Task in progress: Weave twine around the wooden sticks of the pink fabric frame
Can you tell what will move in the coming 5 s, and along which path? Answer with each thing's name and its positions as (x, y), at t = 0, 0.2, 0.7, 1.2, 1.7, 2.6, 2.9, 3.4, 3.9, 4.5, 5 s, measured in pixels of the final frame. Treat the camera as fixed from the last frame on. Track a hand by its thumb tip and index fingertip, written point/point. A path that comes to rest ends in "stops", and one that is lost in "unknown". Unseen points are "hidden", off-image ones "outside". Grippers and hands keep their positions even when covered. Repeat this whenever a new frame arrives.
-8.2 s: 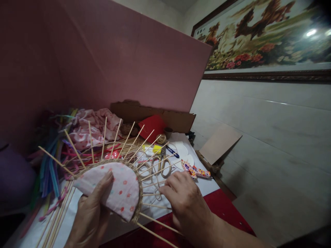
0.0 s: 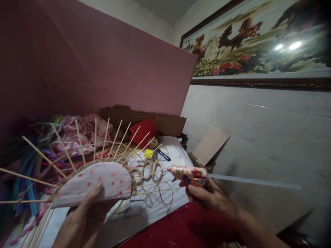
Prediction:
floral hot glue gun: (191, 176) (179, 194) (172, 191) stops
left hand: (106, 185)/(102, 172) (109, 188)/(104, 172) (110, 188)/(107, 175) (110, 187)/(106, 174) (108, 187)/(104, 174) (108, 188)/(105, 175) (109, 187)/(106, 175) (110, 187)/(107, 182) (109, 188)/(106, 180) stops
right hand: (188, 186)/(183, 187) (177, 208)/(168, 198) (170, 203)/(163, 188) (171, 204)/(163, 188) (171, 201)/(163, 185) (171, 203)/(161, 187) (171, 205)/(161, 191) (169, 196)/(161, 182) (169, 198)/(161, 181) (169, 198)/(161, 180) (169, 197)/(162, 178)

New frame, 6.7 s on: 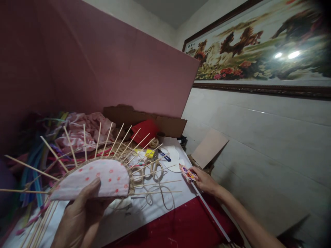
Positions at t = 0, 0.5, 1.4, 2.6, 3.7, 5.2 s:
pink dotted fabric frame with wooden sticks: (94, 178) (98, 179) (102, 180) stops
jute twine: (160, 194) (160, 194) (155, 190) stops
left hand: (106, 180)/(98, 168) (109, 178)/(102, 166) (111, 181)/(107, 168) (113, 180)/(107, 168) (113, 181)/(107, 167) (115, 182)/(108, 167)
right hand: (193, 178)/(187, 173) (197, 173)/(194, 172) (165, 183)/(164, 189) (163, 187)/(162, 193) (161, 189)/(156, 189) (160, 190)/(156, 193)

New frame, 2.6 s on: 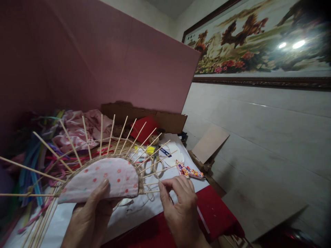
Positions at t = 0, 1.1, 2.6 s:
right hand: (164, 184)/(163, 190) (162, 186)/(157, 186) (161, 187)/(157, 190)

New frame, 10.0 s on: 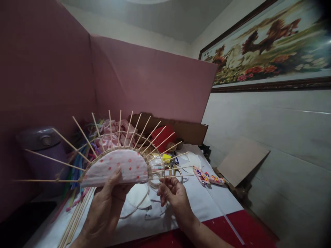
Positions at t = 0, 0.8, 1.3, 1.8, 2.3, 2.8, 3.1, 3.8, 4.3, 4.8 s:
pink dotted fabric frame with wooden sticks: (117, 167) (132, 172) (142, 179) (149, 173) (151, 172) (148, 174) (143, 179) (141, 181) (136, 182) (130, 185)
left hand: (123, 168)/(117, 156) (135, 176)/(131, 164) (142, 183)/(151, 178) (122, 174)/(133, 168) (127, 176)/(135, 168) (139, 181)/(144, 171) (143, 185)/(147, 174) (145, 187)/(148, 177) (144, 183)/(145, 176) unknown
right hand: (161, 183)/(161, 181) (165, 185)/(160, 184) (163, 186)/(161, 185) (169, 181)/(168, 179) (169, 180)/(169, 179) (167, 182)/(165, 182) (164, 187)/(162, 184) (164, 187)/(160, 187) (164, 185)/(156, 186) (161, 191)/(152, 190)

